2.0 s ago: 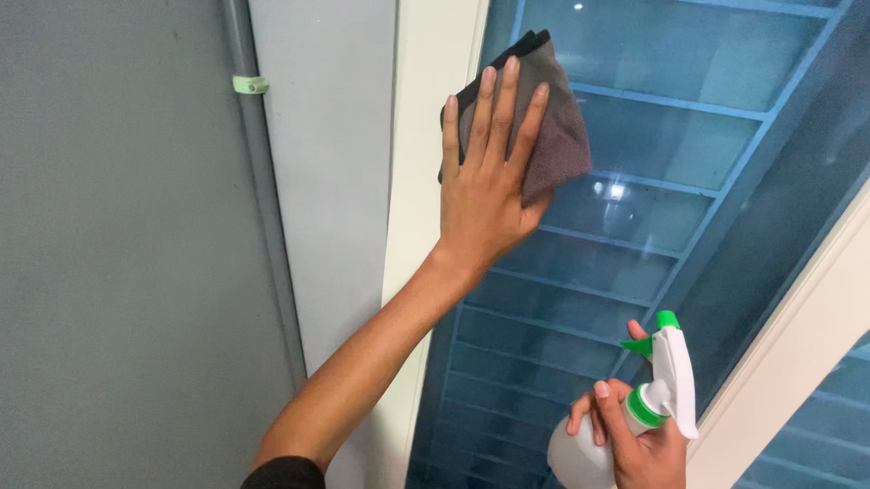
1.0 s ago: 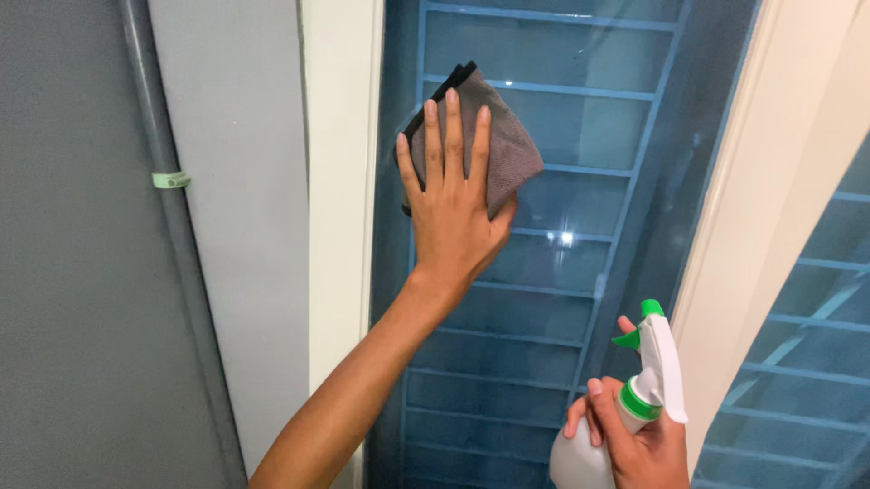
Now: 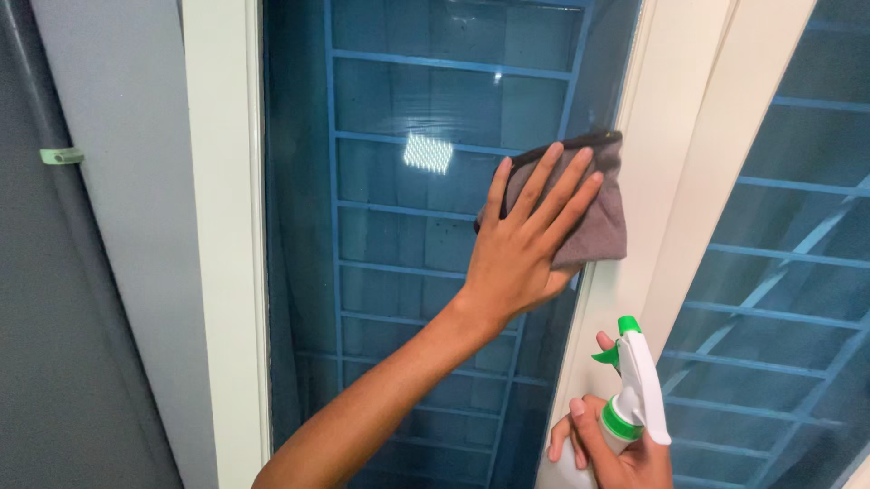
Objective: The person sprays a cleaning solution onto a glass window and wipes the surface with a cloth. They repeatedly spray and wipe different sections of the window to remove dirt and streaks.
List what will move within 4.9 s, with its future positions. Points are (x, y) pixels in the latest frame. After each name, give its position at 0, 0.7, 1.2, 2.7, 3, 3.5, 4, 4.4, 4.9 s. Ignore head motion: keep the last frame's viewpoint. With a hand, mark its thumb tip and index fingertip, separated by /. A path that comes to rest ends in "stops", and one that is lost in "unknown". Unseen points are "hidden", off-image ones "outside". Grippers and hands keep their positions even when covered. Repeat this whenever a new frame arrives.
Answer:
gray cleaning cloth with black trim: (560, 201) (552, 213) (509, 247) (287, 179) (273, 200) (312, 361) (330, 244) (401, 363) (455, 312)
white and green spray bottle: (612, 427) (601, 418) (577, 416) (422, 445) (391, 463) outside outside outside (553, 488)
left hand: (584, 258)/(599, 172) (558, 264)/(593, 188) (528, 297)/(553, 227) (333, 243)/(300, 161) (315, 256)/(267, 185) (298, 394)/(329, 343) (364, 291)/(336, 236) (392, 391)/(422, 346) (451, 354)/(481, 295)
right hand: (581, 402)/(608, 336) (571, 393)/(599, 331) (547, 387)/(571, 324) (399, 415)/(439, 356) (370, 430)/(413, 374) (369, 456)/(407, 403) (412, 475)/(451, 416) (462, 458)/(492, 395) (522, 456)/(548, 393)

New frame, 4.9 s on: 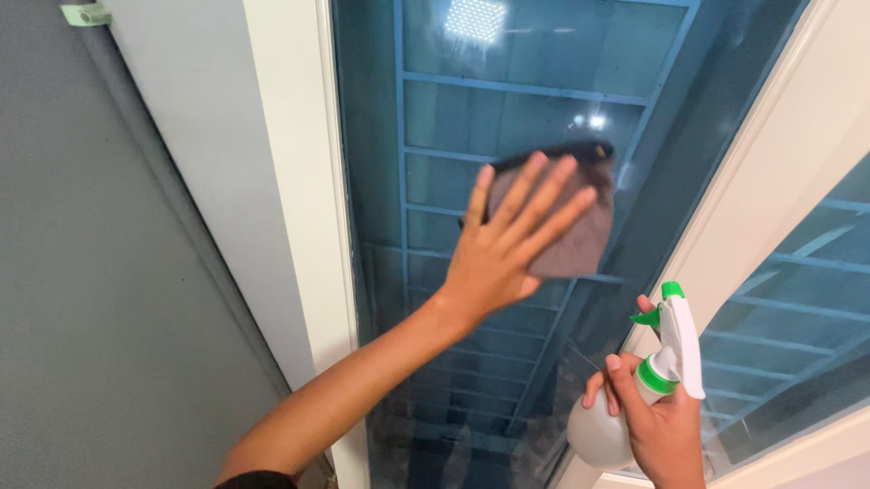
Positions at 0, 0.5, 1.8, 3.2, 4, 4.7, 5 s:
gray cleaning cloth with black trim: (548, 211) (572, 87) (610, 298) (516, 287) (431, 275) (389, 206) (399, 106)
white and green spray bottle: (640, 387) (682, 391) (707, 399) (617, 405) (550, 384) (526, 374) (540, 381)
left hand: (534, 254)/(588, 192) (580, 144)/(623, 55) (567, 328)/(654, 299) (476, 310)/(548, 291) (411, 300)/(459, 261) (426, 246)/(395, 178) (438, 156)/(397, 75)
right hand: (610, 357)/(641, 299) (653, 360)/(681, 306) (676, 367)/(698, 312) (591, 374)/(619, 320) (521, 357)/(545, 298) (494, 351)/(516, 294) (511, 356)/(534, 299)

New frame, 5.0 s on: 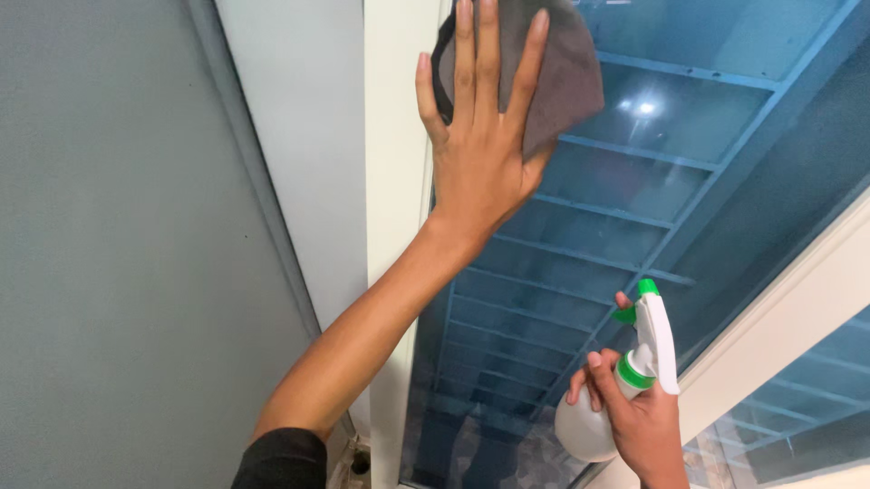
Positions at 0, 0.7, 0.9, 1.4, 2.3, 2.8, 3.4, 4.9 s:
gray cleaning cloth with black trim: (519, 71) (685, 113) (732, 256) (814, 145) (665, 356) (609, 315) (550, 344) (645, 398)
white and green spray bottle: (621, 383) (681, 420) (717, 432) (757, 459) (797, 476) (755, 476) (633, 436) (667, 478)
left hand: (544, 132)/(535, 35) (678, 175)/(758, 107) (668, 303)/(800, 250) (767, 190)/outside (618, 367)/(705, 361) (596, 351)/(650, 306) (521, 343)/(527, 310) outside/(678, 421)
right hand: (592, 354)/(622, 297) (654, 381)/(693, 330) (686, 395)/(726, 345) (732, 420)/(777, 370) (766, 442)/(793, 386) (724, 449)/(748, 385) (611, 411)/(598, 392) (621, 462)/(662, 425)

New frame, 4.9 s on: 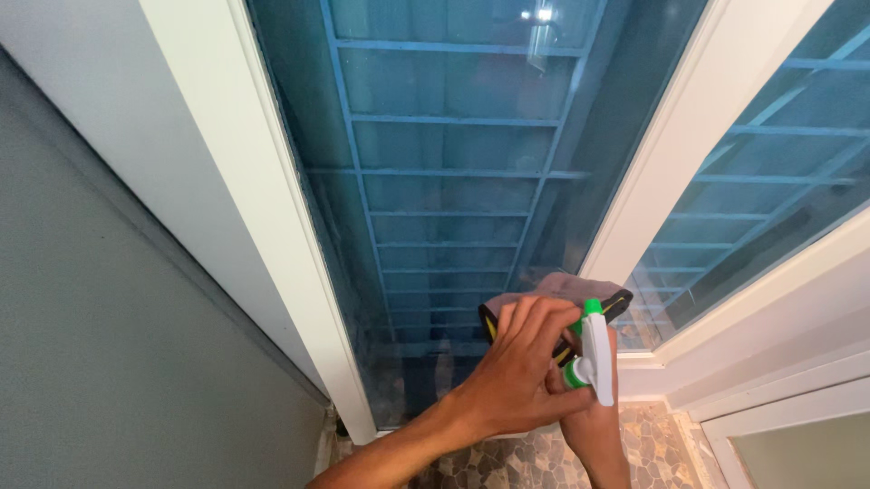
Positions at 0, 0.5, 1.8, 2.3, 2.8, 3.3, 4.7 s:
gray cleaning cloth with black trim: (560, 304) (572, 308) (529, 314) (505, 322) (485, 322) (487, 323) (558, 355)
white and green spray bottle: (579, 369) (489, 346) (432, 328) (426, 320) (404, 309) (396, 315) (437, 363)
left hand: (586, 398)/(581, 319) (512, 332)/(499, 278) (458, 289)/(440, 271) (464, 290)/(433, 262) (436, 281)/(405, 256) (433, 292)/(410, 264) (457, 331)/(464, 322)
right hand: (549, 365)/(577, 323) (561, 344)/(578, 323) (553, 308)/(567, 277) (532, 319)/(536, 302) (511, 337)/(507, 325) (522, 320)/(524, 299) (590, 371)/(570, 337)

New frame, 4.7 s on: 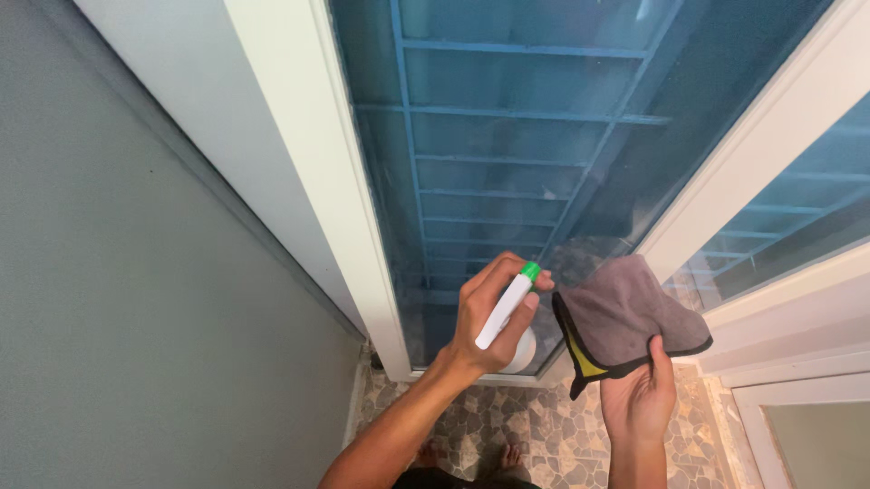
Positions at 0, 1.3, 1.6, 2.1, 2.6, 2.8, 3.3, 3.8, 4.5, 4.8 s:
gray cleaning cloth with black trim: (623, 318) (662, 189) (699, 179) (851, 238) (749, 69) (669, 182) (808, 0) (634, 234) (675, 75) (628, 200)
white and green spray bottle: (508, 322) (513, 309) (502, 298) (470, 295) (464, 286) (451, 288) (467, 296) (468, 293) (458, 297) (453, 296)
left hand: (532, 292)/(537, 282) (523, 292)/(494, 268) (506, 273)/(490, 261) (474, 262)/(460, 255) (469, 263)/(458, 244) (468, 271)/(458, 250) (477, 273)/(474, 233) (471, 262)/(479, 234) (460, 261)/(473, 238) (460, 262)/(472, 243)
right hand: (659, 337)/(636, 301) (613, 225)/(611, 188) (694, 211)/(731, 164) outside (643, 112)/(679, 28) (594, 205)/(627, 146) (718, 44)/outside (566, 241)/(614, 205) (591, 133)/(616, 49) (563, 209)/(590, 180)

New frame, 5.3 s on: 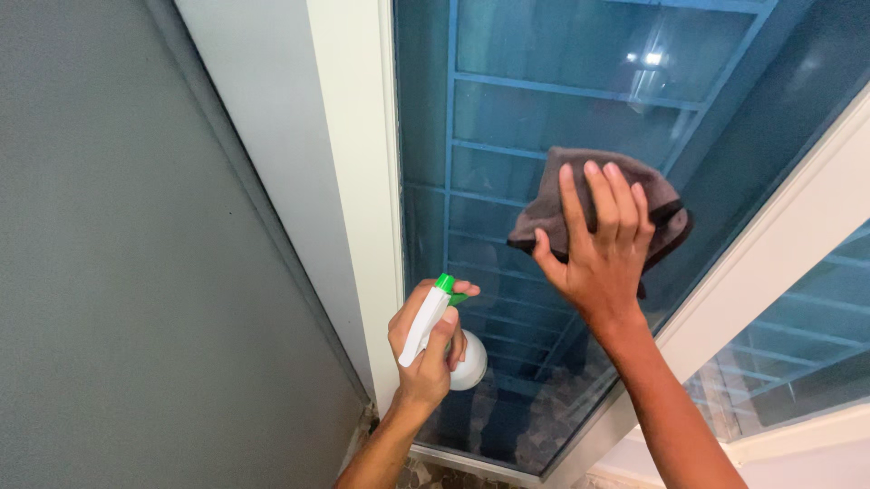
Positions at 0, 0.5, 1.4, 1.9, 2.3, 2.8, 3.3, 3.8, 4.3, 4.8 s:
gray cleaning cloth with black trim: (601, 212) (686, 121) (512, 142) (440, 158) (455, 110) (577, 183) (659, 199) (517, 243) (460, 148) (432, 82)
white and green spray bottle: (443, 334) (418, 338) (338, 346) (317, 338) (314, 336) (339, 338) (359, 346) (346, 348) (309, 340) (286, 330)
left hand: (449, 308)/(465, 293) (421, 309)/(436, 295) (338, 320)/(353, 306) (321, 312)/(337, 299) (320, 309)/(336, 297) (345, 312)/(360, 300) (368, 317)/(385, 307) (352, 323)/(369, 309) (316, 316)/(334, 303) (295, 305)/(313, 293)
right hand: (536, 223)/(565, 169) (612, 134)/(694, 69) (464, 169)/(461, 96) (408, 184)/(394, 117) (419, 138)/(416, 58) (530, 193)/(568, 133) (616, 188)/(690, 150) (477, 252)/(485, 204) (433, 184)/(399, 120) (394, 113)/(368, 34)

